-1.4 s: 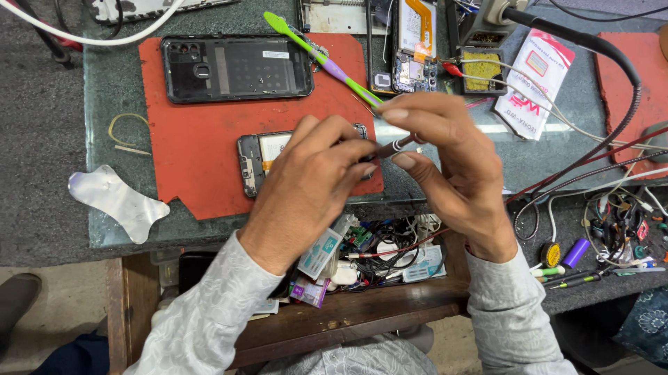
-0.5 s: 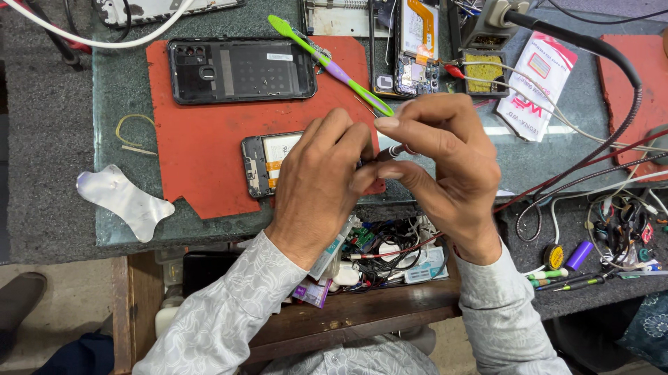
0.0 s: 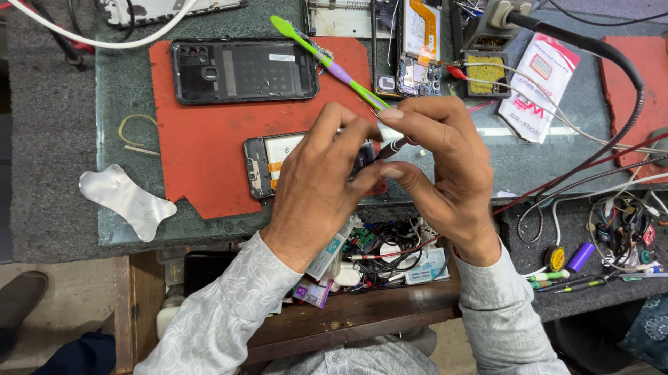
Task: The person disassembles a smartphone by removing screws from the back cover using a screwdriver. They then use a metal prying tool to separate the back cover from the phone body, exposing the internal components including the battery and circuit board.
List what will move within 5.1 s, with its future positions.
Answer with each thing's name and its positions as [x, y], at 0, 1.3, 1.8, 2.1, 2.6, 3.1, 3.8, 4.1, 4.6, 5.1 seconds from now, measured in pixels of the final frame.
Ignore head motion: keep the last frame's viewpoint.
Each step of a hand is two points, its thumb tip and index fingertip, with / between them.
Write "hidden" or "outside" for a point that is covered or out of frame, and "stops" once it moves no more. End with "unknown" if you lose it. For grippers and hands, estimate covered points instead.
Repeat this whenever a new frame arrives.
grey precision screwdriver with red cap: [397, 146] [411, 138] [417, 138] [440, 120] [413, 124] [403, 123] [400, 121] [404, 122] [403, 135] [405, 120]
opened smartphone with white battery and orange ribbons: [294, 162] [300, 162] [301, 162] [315, 160] [315, 160] [315, 160] [316, 161] stops
left hand: [380, 169]/[370, 146] [381, 188]/[374, 144] [380, 179]/[371, 152] [339, 131]/[336, 126] [258, 80]/[258, 72] [313, 109]/[312, 101] [350, 145]/[364, 123] [351, 143]/[363, 127] [348, 142]/[362, 125] [350, 137]/[358, 121]
right hand: [379, 161]/[394, 116] [391, 152]/[423, 97] [395, 149]/[434, 100] [410, 129]/[476, 82] [392, 132]/[438, 88] [376, 136]/[416, 90] [413, 126]/[414, 83] [413, 120]/[415, 82] [391, 132]/[399, 91] [387, 128]/[422, 67]

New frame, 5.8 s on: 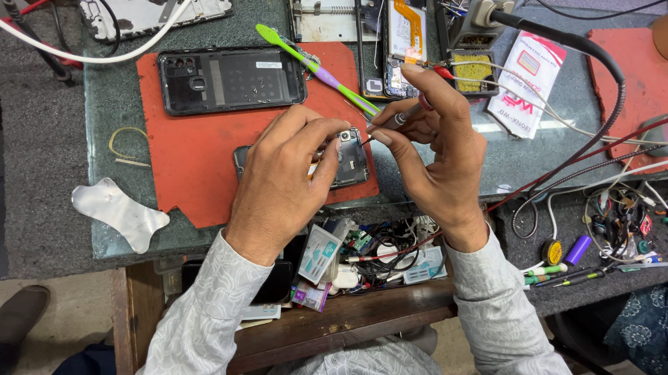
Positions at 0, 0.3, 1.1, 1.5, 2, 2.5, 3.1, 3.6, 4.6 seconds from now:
grey precision screwdriver with red cap: [399, 119] [407, 108] [382, 107] [379, 108] [382, 108] [380, 107] [382, 114] [399, 100] [364, 111]
left hand: [339, 147]/[343, 128] [333, 144]/[340, 125] [322, 137]/[329, 119] [321, 137]/[326, 121] [323, 138]/[329, 122] [323, 137]/[329, 124] [322, 138]/[329, 124] [333, 143]/[331, 123] [241, 98]/[239, 90]
right hand: [379, 132]/[417, 75] [389, 116]/[434, 68] [378, 124]/[385, 74] [392, 106]/[389, 68] [374, 108]/[379, 61] [382, 107]/[384, 60] [388, 102]/[389, 61] [385, 109]/[430, 45] [352, 118]/[381, 66]

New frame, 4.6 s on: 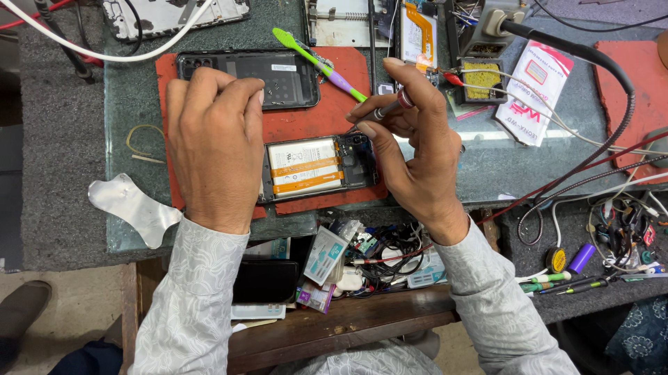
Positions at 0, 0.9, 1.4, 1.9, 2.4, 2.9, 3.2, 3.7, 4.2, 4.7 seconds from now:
grey precision screwdriver with red cap: [378, 114] [362, 120] [358, 114] [366, 118] [360, 114] [360, 119] [363, 117] [378, 108] [412, 115] [407, 128]
left hand: [257, 99]/[256, 91] [334, 138]/[333, 126] [338, 144]/[339, 128] [337, 147]/[337, 129] [336, 150]/[338, 131] [338, 150]/[338, 131] [337, 149]/[339, 128] [335, 150]/[336, 124] [301, 110]/[297, 100] [284, 102]/[279, 93]
right hand: [365, 120]/[397, 70] [366, 117]/[361, 80] [358, 117]/[361, 62] [356, 118]/[352, 75] [364, 114]/[362, 65] [363, 111]/[364, 64] [356, 116]/[358, 68] [374, 112]/[393, 55] [405, 114]/[442, 62] [398, 129]/[426, 80]

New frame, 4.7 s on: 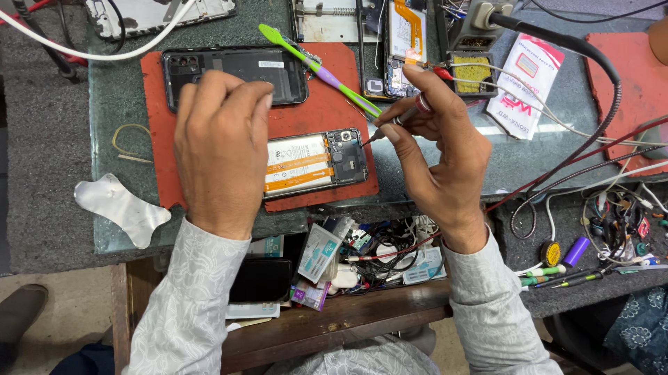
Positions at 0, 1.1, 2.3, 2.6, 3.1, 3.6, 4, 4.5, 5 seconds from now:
grey precision screwdriver with red cap: [395, 122] [382, 127] [402, 114] [387, 123] [397, 143] [400, 143] [402, 134] [399, 133] [406, 128]
left hand: [270, 99]/[264, 89] [320, 135]/[317, 126] [332, 140]/[324, 133] [273, 104]/[268, 95] [325, 154]/[321, 133] [335, 174]/[331, 144] [335, 172]/[330, 150] [336, 172]/[327, 149] [330, 151]/[325, 144]
right hand: [386, 124]/[413, 72] [385, 130]/[387, 88] [394, 120]/[438, 67] [378, 127]/[411, 79] [386, 146]/[418, 114] [393, 145]/[428, 120] [400, 131]/[430, 108] [398, 130]/[426, 109] [412, 124]/[438, 109]

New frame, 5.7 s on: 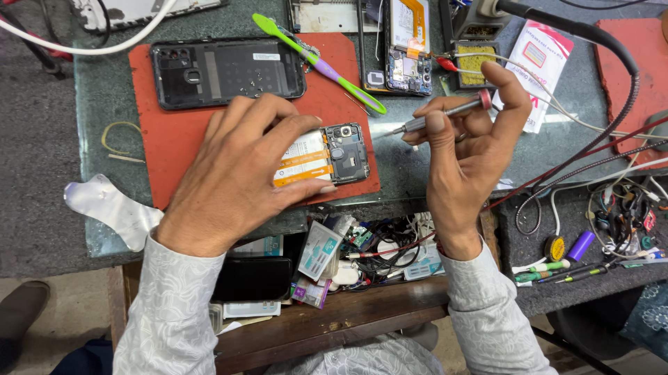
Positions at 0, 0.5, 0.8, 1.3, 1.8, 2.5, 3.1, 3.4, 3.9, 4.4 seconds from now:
grey precision screwdriver with red cap: [431, 119] [396, 128] [393, 135] [406, 126] [420, 120] [428, 115] [426, 116] [430, 128] [406, 126] [404, 146]
opened smartphone with white battery and orange ribbons: [303, 160] [301, 163] [300, 163] [302, 162] [300, 160] [300, 160] [296, 160] [303, 169] [295, 115] [295, 105]
small fingerprint sensor with flex cable: [337, 153] [337, 153] [337, 153] [337, 153] [336, 152] [232, 84] stops
left hand: [323, 195]/[317, 126] [328, 197]/[323, 132] [328, 196]/[322, 136] [331, 190]/[324, 134] [333, 156]/[321, 148] [201, 77]/[199, 74] [311, 201]/[287, 132] [311, 179]/[278, 155] [273, 106]/[293, 73] [283, 110]/[278, 42]
right hand: [436, 113]/[484, 77] [388, 127]/[417, 96] [383, 135]/[410, 120] [406, 123]/[431, 106] [422, 115]/[451, 93] [427, 114]/[456, 97] [411, 120]/[430, 117] [420, 127]/[436, 122] [396, 122]/[394, 113] [364, 110]/[359, 83]

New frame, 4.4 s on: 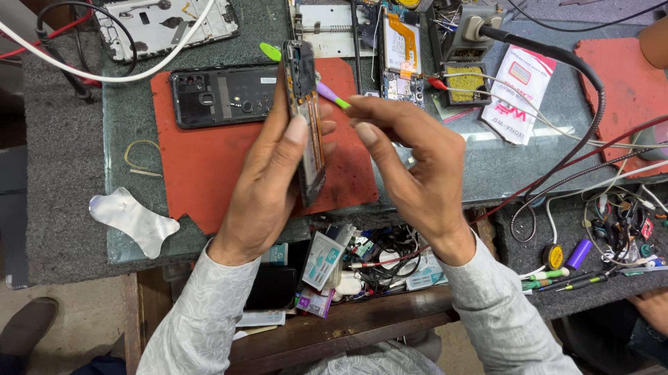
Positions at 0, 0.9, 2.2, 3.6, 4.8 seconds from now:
opened smartphone with white battery and orange ribbons: [304, 123] [308, 122] [254, 109] [251, 114] [279, 114]
black and silver motherboard cover plate: [303, 70] hidden [343, 93] [334, 131] [334, 131]
left hand: [293, 126]/[289, 69] [347, 156]/[269, 65] [216, 113]/[265, 70] [213, 112]/[256, 75] [298, 132]/[222, 60]
right hand: [365, 126]/[360, 103] [339, 126]/[336, 114] [387, 105]/[383, 115] [336, 190]/[334, 163] [330, 184]/[322, 162]

